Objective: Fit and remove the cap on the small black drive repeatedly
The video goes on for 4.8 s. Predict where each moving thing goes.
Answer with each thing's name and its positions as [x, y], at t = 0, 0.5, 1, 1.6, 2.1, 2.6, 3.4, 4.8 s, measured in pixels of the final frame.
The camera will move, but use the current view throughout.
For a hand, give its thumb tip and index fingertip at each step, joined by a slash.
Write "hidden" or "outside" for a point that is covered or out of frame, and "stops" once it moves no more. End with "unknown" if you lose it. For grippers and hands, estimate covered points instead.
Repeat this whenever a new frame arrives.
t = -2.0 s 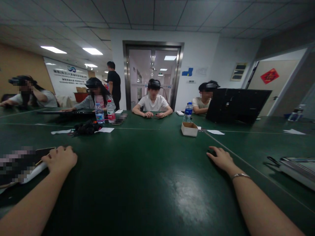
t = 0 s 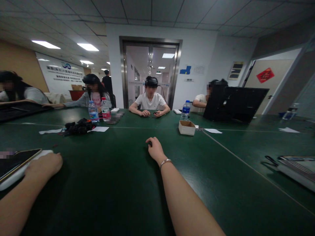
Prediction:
right hand: [150, 145]/[146, 143] [149, 145]/[146, 143] [149, 145]/[146, 143] [149, 145]/[146, 141] [148, 145]/[146, 142] [149, 145]/[146, 142] [149, 143]/[148, 140] [151, 139]/[151, 137]

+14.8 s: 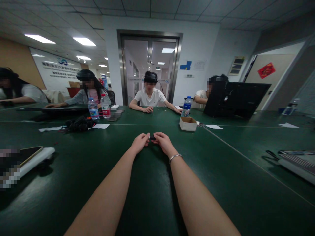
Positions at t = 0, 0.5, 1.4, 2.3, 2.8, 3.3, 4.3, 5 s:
small black drive: [152, 137] [152, 137] [150, 137] [205, 146] hidden hidden [213, 153] hidden
left hand: [149, 134]/[149, 140] [149, 134]/[148, 140] [147, 133]/[147, 140] [79, 152]/[74, 149] unknown
right hand: [153, 135]/[154, 135] [153, 135]/[154, 135] [151, 139]/[153, 135] [196, 145]/[200, 145] unknown

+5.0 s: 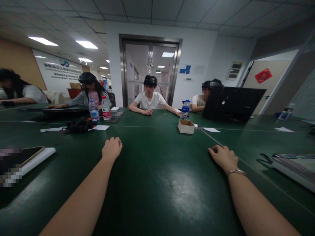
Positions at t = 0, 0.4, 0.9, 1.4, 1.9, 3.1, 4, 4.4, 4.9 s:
left hand: [122, 144]/[121, 144] [125, 143]/[125, 142] [146, 133]/[147, 133] [146, 133]/[146, 133] [147, 135]/[146, 135] [150, 136]/[148, 137] [150, 138]/[147, 137] [148, 135]/[146, 143] [147, 135]/[145, 144]
right hand: [209, 148]/[212, 151] [211, 143]/[218, 143] [145, 144]/[147, 142] [147, 142]/[152, 140] [152, 138]/[154, 137] [153, 138]/[153, 136] [152, 140]/[153, 136] stops

